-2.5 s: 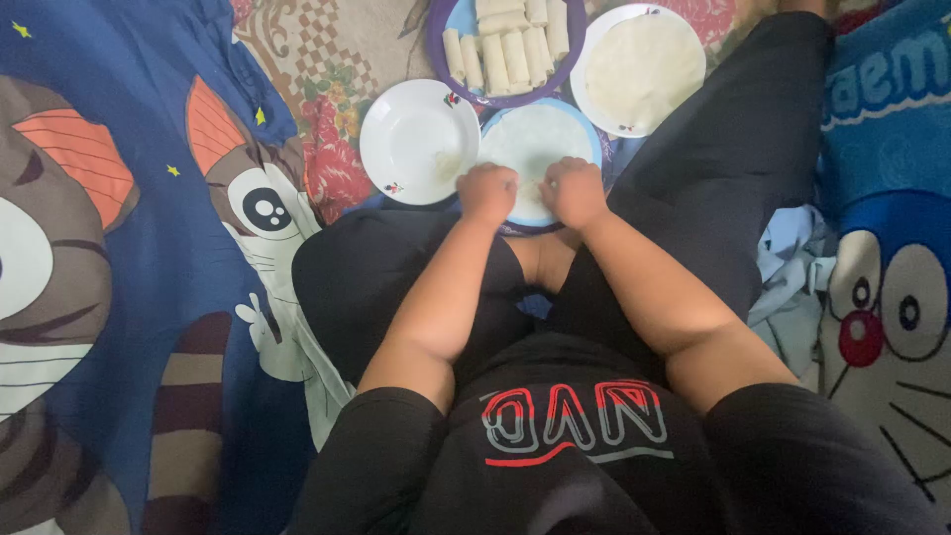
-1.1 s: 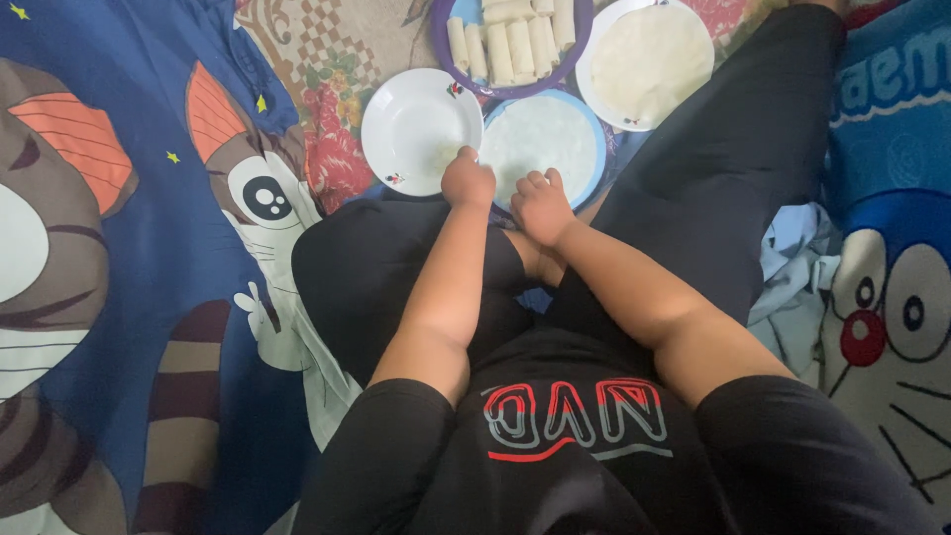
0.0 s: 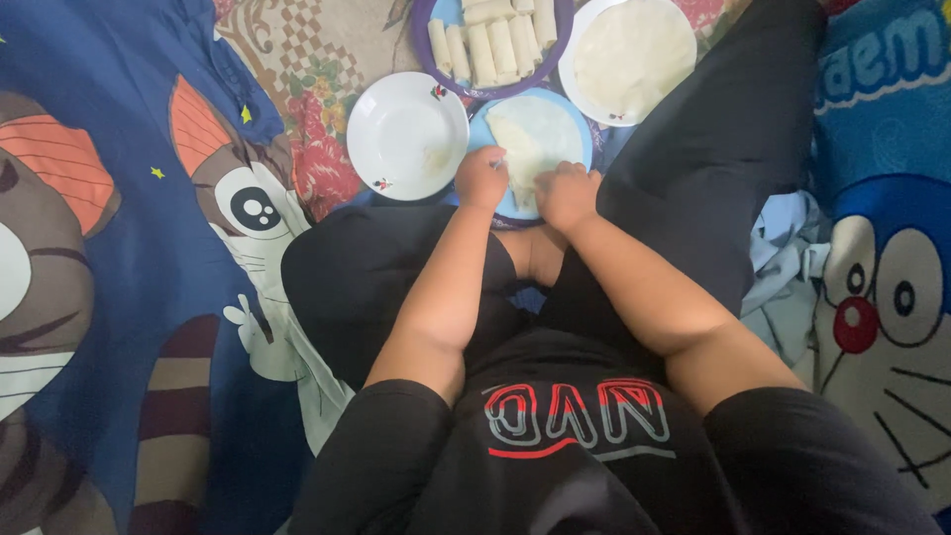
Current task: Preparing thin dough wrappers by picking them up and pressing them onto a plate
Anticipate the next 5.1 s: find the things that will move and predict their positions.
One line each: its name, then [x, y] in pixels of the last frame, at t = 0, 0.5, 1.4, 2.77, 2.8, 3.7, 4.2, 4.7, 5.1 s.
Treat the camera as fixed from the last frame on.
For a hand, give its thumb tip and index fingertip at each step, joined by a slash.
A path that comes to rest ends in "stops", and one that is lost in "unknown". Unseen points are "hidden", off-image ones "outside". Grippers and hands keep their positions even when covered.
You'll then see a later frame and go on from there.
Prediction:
left hand: [503, 162]/[503, 153] [510, 189]/[498, 162] [515, 185]/[512, 155] [513, 188]/[508, 178] [513, 187]/[509, 177] [511, 189]/[514, 179] [514, 188]/[517, 186] [505, 173]/[505, 168] [508, 169]/[505, 166]
right hand: [537, 187]/[541, 186] [568, 166]/[581, 162] [525, 181]/[526, 171] [550, 177]/[545, 163] [548, 178]/[544, 165] [547, 185]/[549, 186] [543, 186]/[542, 183] [545, 171]/[538, 165] [544, 168]/[553, 152]

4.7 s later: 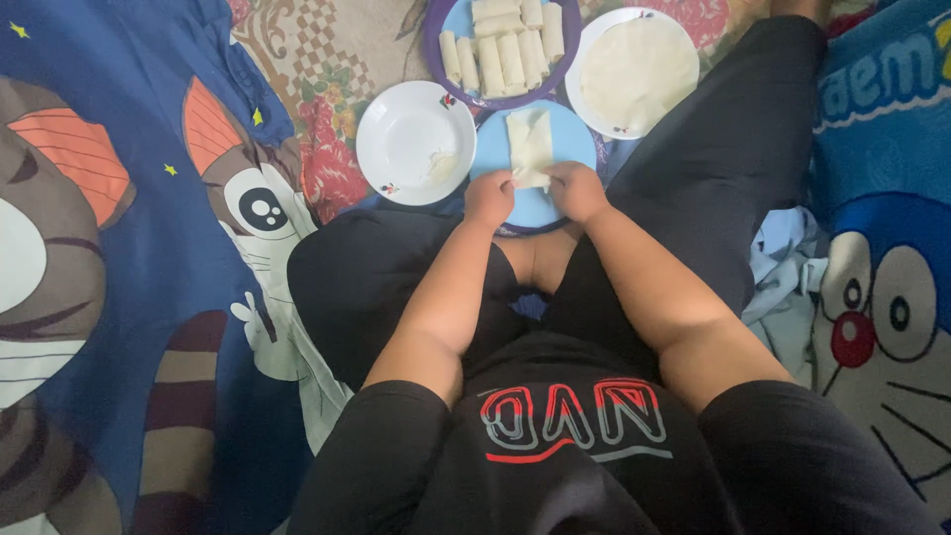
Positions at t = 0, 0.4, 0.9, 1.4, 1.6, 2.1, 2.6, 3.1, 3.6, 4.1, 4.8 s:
thin dough spring roll wrapper: [530, 150] [534, 152] [535, 153] [536, 153] [536, 156] [537, 156] [538, 154] [537, 163] [535, 168] stops
left hand: [510, 179]/[510, 175] [513, 175]/[510, 172] [519, 174]/[510, 173] [523, 179]/[515, 171] [523, 178]/[514, 170] [523, 179]/[523, 171] [524, 191]/[529, 173] [527, 201]/[529, 191] [521, 187]/[518, 182] [525, 186]/[523, 174] [523, 189]/[525, 181]
right hand: [549, 178]/[542, 172] [548, 175]/[557, 160] [554, 179]/[555, 179] [548, 176]/[557, 160] [547, 175]/[556, 172] [555, 177]/[551, 165] [544, 196]/[548, 188] [547, 191]/[552, 198] [552, 180]/[550, 172] [541, 195]/[553, 189] [544, 184]/[549, 177]

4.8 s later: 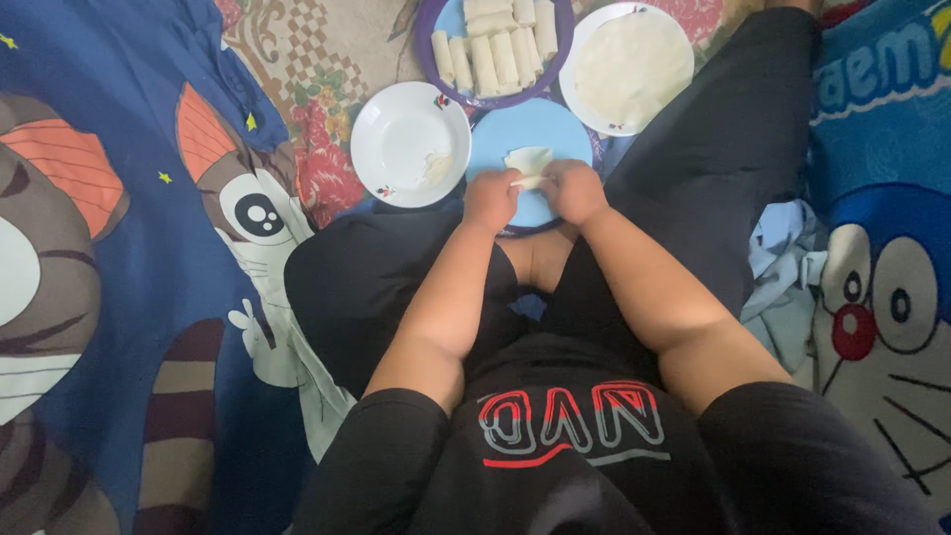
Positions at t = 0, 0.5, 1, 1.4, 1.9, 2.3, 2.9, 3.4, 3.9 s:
thin dough spring roll wrapper: [529, 171] [527, 170] [527, 177] [529, 168] [524, 173] [521, 166] [521, 158] [503, 127] [467, 78]
left hand: [518, 186]/[519, 178] [522, 185]/[518, 171] [518, 187]/[516, 172] [516, 179]/[509, 180] [524, 179]/[516, 175] [530, 157]/[521, 155] [531, 154]/[519, 150] [517, 136]/[503, 131] [475, 90]/[459, 86]
right hand: [539, 181]/[544, 174] [533, 185]/[537, 170] [539, 186]/[542, 171] [535, 170]/[536, 160] [531, 181]/[535, 178] [526, 177]/[527, 168] [525, 172]/[527, 163] [510, 147]/[512, 138] [522, 147]/[524, 137]

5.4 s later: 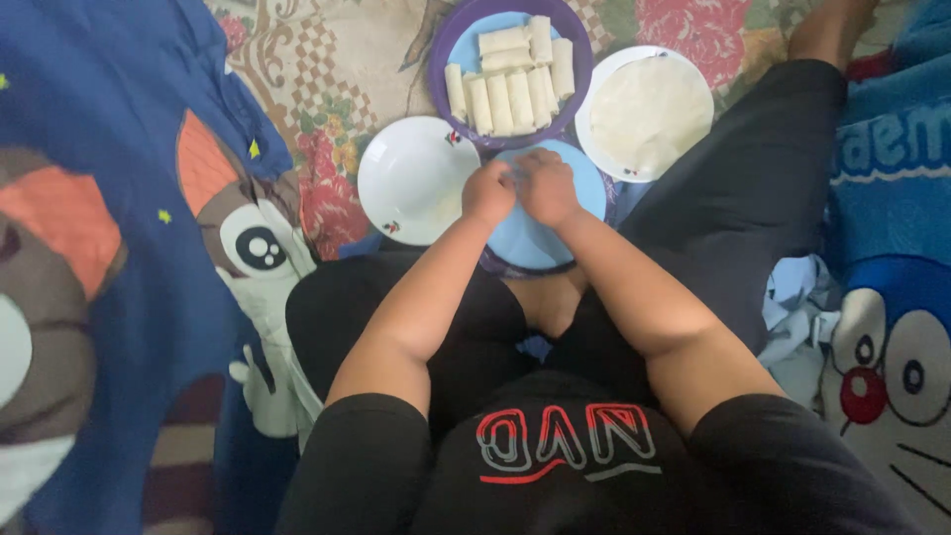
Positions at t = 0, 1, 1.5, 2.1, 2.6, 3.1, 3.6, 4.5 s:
left hand: [510, 175]/[509, 168] [525, 249]/[508, 214] [511, 199]/[499, 164] [521, 244]/[507, 205] [517, 246]/[505, 204] [501, 227]/[495, 197] [504, 232]/[495, 206] [503, 232]/[500, 205]
right hand: [521, 181]/[514, 161] [532, 233]/[530, 199] [525, 225]/[519, 196] [541, 225]/[532, 208] [531, 228]/[521, 200] [540, 219]/[546, 198] [532, 233]/[542, 210] [529, 229]/[535, 222]

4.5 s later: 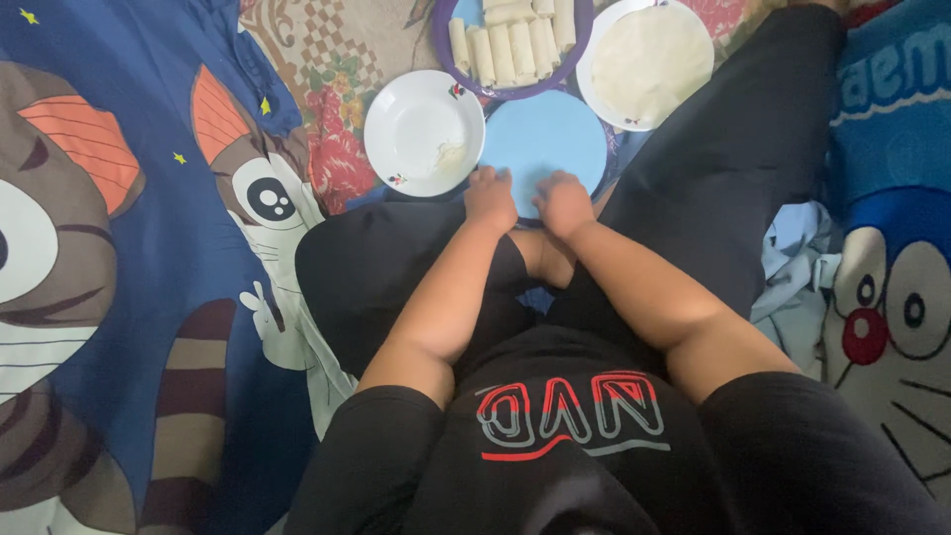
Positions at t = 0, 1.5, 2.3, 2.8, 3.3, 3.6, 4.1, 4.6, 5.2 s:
left hand: [507, 199]/[504, 172] [513, 207]/[521, 197] [483, 148]/[487, 150] [440, 149]/[444, 158] [508, 174]/[504, 157] [523, 210]/[526, 184] [511, 198]/[520, 178] [514, 193]/[516, 201] [511, 192]/[518, 186]
right hand: [533, 199]/[539, 192] [524, 199]/[529, 197] [506, 147]/[508, 150] [479, 137]/[463, 137] [546, 208]/[557, 174] [538, 211]/[535, 192] [546, 198]/[541, 185] [527, 195]/[530, 196] [534, 186]/[534, 188]

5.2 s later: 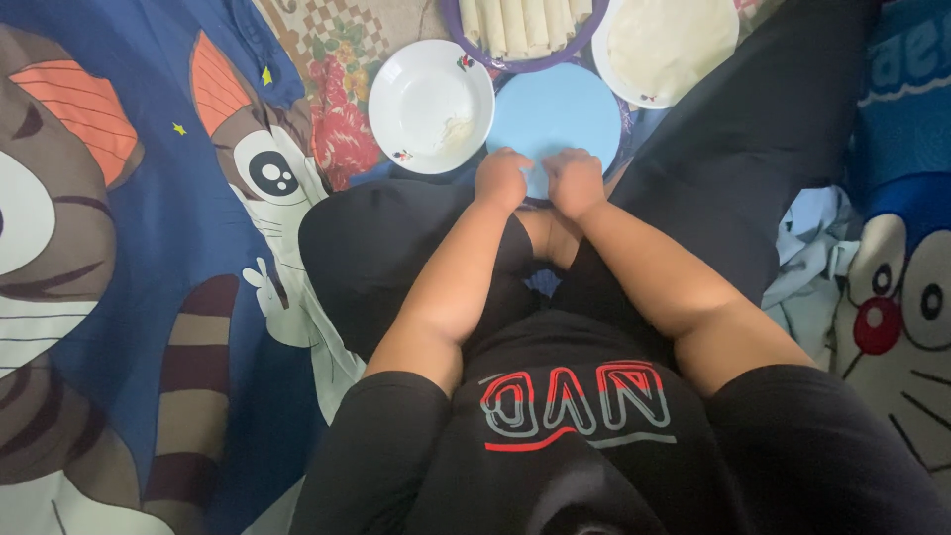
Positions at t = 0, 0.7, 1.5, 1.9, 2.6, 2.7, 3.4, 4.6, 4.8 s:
left hand: [522, 173]/[529, 166] [521, 176]/[523, 160] [524, 173]/[524, 178] [526, 172]/[526, 176] [443, 126]/[443, 140] [441, 121]/[441, 128] [514, 171]/[518, 170] [480, 136]/[485, 142] [451, 127]/[458, 132]
right hand: [546, 167]/[546, 169] [550, 177]/[549, 172] [536, 179]/[542, 182] [537, 177]/[544, 175] [470, 115]/[475, 125] [465, 105]/[463, 111] [542, 176]/[547, 164] [499, 135]/[503, 137] [477, 121]/[472, 129]

